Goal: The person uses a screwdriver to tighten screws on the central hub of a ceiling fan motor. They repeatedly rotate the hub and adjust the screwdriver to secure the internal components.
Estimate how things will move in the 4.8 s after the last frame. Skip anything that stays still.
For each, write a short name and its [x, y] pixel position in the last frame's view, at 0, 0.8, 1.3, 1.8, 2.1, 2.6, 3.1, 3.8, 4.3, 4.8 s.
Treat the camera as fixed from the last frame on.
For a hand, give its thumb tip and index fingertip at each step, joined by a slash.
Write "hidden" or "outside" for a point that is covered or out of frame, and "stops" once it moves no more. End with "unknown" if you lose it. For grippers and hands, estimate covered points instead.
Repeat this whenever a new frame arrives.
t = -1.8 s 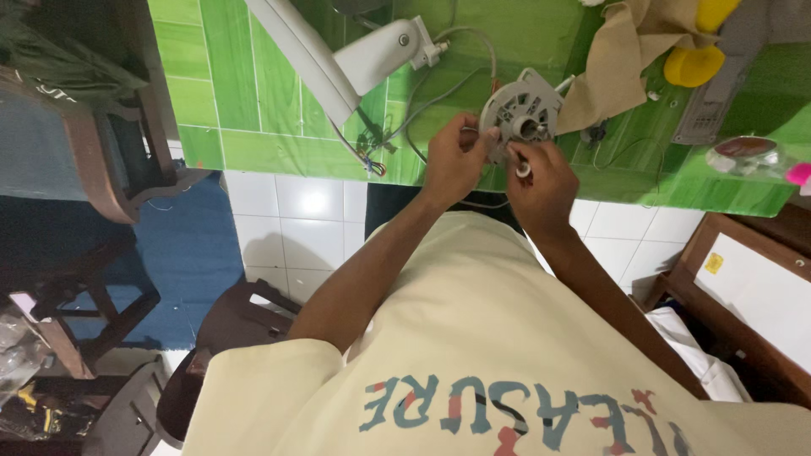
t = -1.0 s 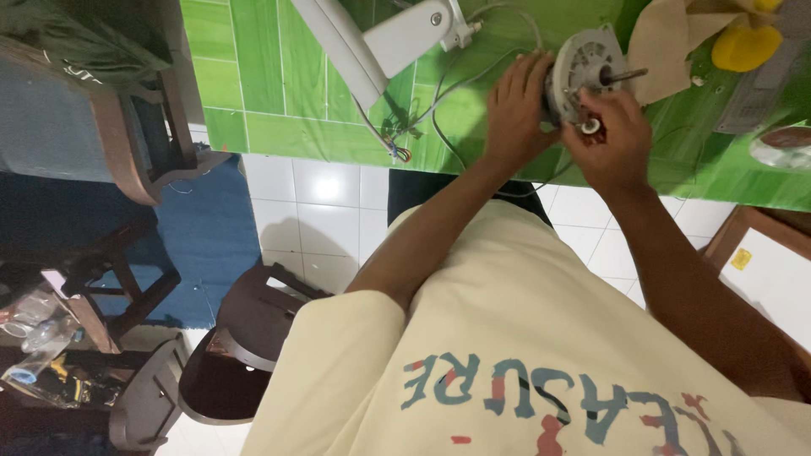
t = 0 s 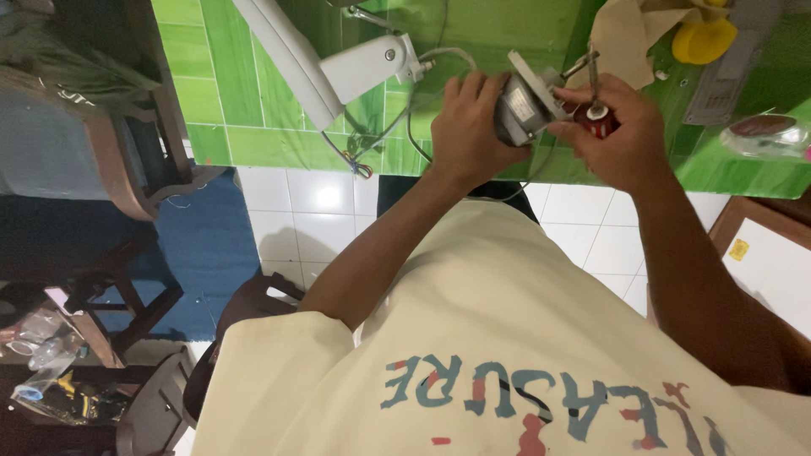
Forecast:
round grey metal fan motor: [526, 103] [528, 102] [528, 101] [524, 93] [523, 95] [518, 102] [519, 100] [511, 94] [511, 86] [506, 67]
red-handled screwdriver: [597, 113] [596, 107] [593, 109] [516, 146] [512, 151] [510, 160] [505, 156] [511, 158] [508, 165] [554, 176]
left hand: [523, 148]/[506, 76] [519, 146]/[510, 75] [524, 143]/[509, 73] [518, 121]/[490, 77] [513, 129]/[486, 77] [498, 114]/[489, 66] [496, 108]/[507, 51] [484, 109]/[527, 42] [490, 101]/[532, 28] [490, 79]/[513, 7]
right hand: [552, 133]/[558, 98] [549, 123]/[557, 101] [546, 125]/[557, 103] [497, 150]/[510, 118] [503, 154]/[507, 125] [518, 161]/[507, 134] [512, 156]/[508, 139] [514, 155]/[511, 134] [510, 157]/[513, 134] [526, 204]/[559, 170]

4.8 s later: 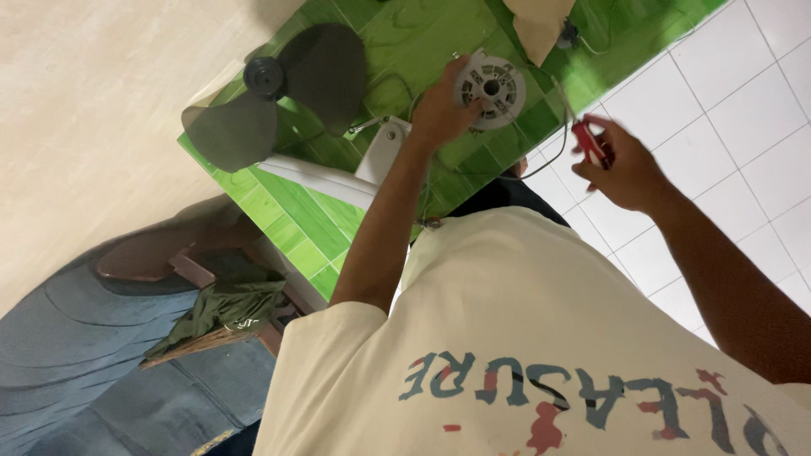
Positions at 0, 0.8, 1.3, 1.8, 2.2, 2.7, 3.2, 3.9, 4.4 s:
red-handled screwdriver: [583, 132] [560, 91] [545, 95] [536, 82] [537, 84] [537, 89] [537, 91] [533, 79] [534, 88]
right hand: [576, 168]/[585, 125] [569, 94]/[600, 49] [556, 108]/[569, 59] [549, 72]/[553, 24] [541, 82]/[553, 19] [532, 93]/[536, 20] [534, 110]/[548, 58] [528, 91]/[540, 25] [537, 105]/[559, 73]

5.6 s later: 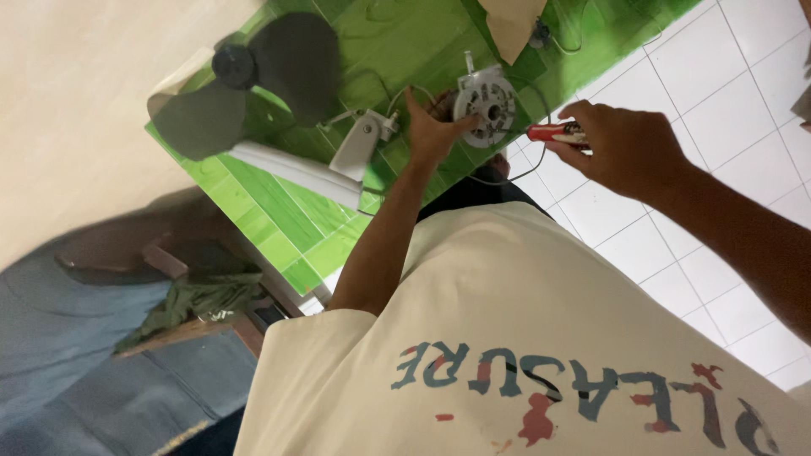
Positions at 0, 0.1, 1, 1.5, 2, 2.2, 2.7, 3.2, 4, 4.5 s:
round grey metal fan motor: [482, 108] [484, 116] [483, 121] [495, 123] [503, 124] stops
red-handled screwdriver: [541, 132] [542, 142] [553, 168] [563, 169] [547, 190] [554, 189] [549, 191] [543, 200] [547, 190] [557, 185]
left hand: [475, 116]/[407, 88] [484, 129]/[413, 85] [491, 145]/[466, 91] [499, 149]/[488, 94] [508, 151]/[498, 95] [504, 155]/[500, 86] [506, 155]/[504, 91] [507, 156]/[501, 94] [497, 153]/[493, 98] [499, 151]/[497, 99]
right hand: [553, 153]/[572, 122] [557, 164]/[568, 126] [560, 187]/[571, 165] [570, 185]/[580, 163] [558, 191]/[552, 201] [554, 198]/[559, 190] [555, 194]/[548, 196] [552, 206]/[549, 206] [556, 191]/[547, 188] [554, 197]/[561, 178]

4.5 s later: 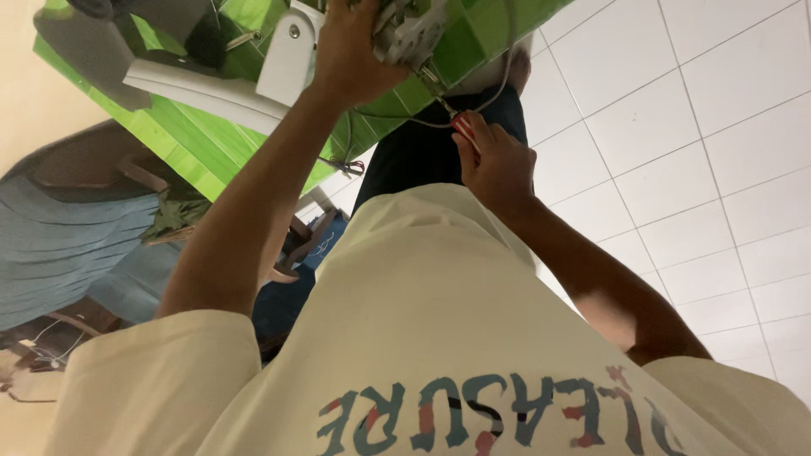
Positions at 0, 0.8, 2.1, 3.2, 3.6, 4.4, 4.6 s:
round grey metal fan motor: [408, 30] [412, 26] [321, 88] [360, 47] [390, 20] [427, 31] [438, 54]
red-handled screwdriver: [461, 124] [456, 122] [334, 22] [314, 85] outside outside outside
left hand: [405, 69]/outside [409, 64]/outside [308, 100]/[322, 59] [339, 63]/[344, 37] [385, 43]/[374, 26] [439, 60]/[408, 56] [461, 79]/[401, 107]
right hand: [456, 141]/[469, 114] [460, 126]/[452, 134] [318, 75]/[315, 37] [316, 134]/[279, 125] outside [435, 24]/outside [442, 39]/outside

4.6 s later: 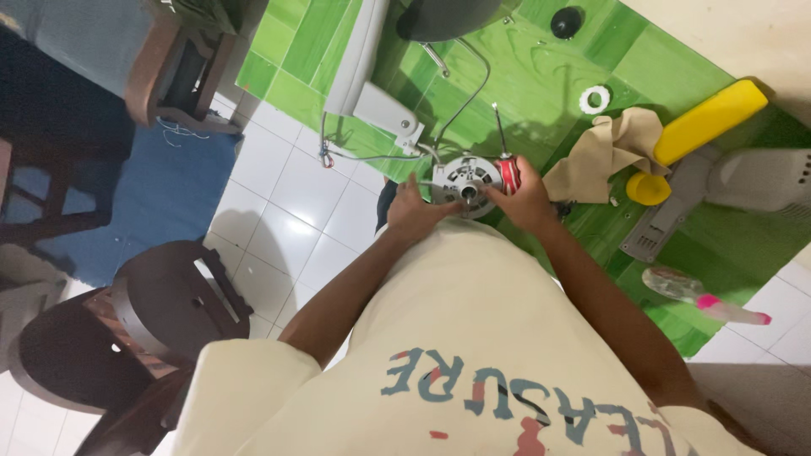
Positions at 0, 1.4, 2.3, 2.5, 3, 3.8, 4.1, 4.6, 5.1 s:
round grey metal fan motor: [466, 186] [473, 164] [476, 166] [475, 168] [477, 167] [487, 163] stops
red-handled screwdriver: [508, 168] [524, 180] [516, 182] [515, 179] [502, 176] [524, 185] [517, 177] stops
left hand: [463, 210]/[408, 172] [489, 192]/[493, 136] [494, 198]/[494, 133] [487, 206]/[492, 132] [478, 200]/[486, 119] [494, 190]/[487, 136] stops
right hand: [482, 189]/[499, 167] [523, 188]/[527, 172] [516, 194]/[516, 175] [514, 193]/[517, 173] [513, 194]/[517, 182] [524, 206]/[545, 187] [534, 197]/[532, 175] [524, 208]/[516, 176] [524, 209]/[523, 174]

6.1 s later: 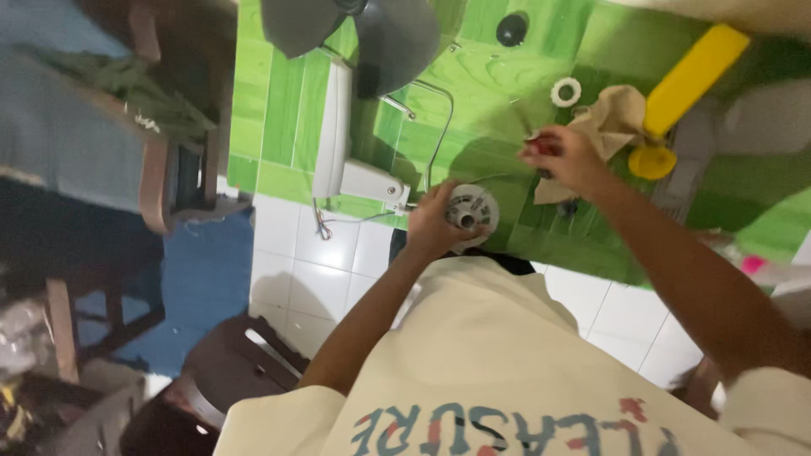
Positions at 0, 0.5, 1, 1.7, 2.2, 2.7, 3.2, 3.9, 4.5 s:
round grey metal fan motor: [469, 214] [496, 212] [500, 209] [501, 204] stops
red-handled screwdriver: [539, 143] [508, 40] [543, 44] [577, 192] [535, 209] [534, 206] [540, 206] [537, 204] [533, 210]
left hand: [482, 232]/[460, 182] [494, 232]/[455, 191] [498, 228]/[469, 196] [501, 223]/[484, 172] [497, 222]/[481, 173] [500, 219]/[483, 173] [500, 221]/[480, 175] [499, 222]/[483, 173] [507, 220]/[483, 171]
right hand: [528, 158]/[529, 143] [500, 52]/[512, 44] [535, 53]/[545, 56] [561, 204]/[559, 202] [516, 220]/[516, 220] [520, 218]/[524, 219] [522, 215]/[523, 214] [520, 215]/[522, 211] [515, 217]/[521, 218]

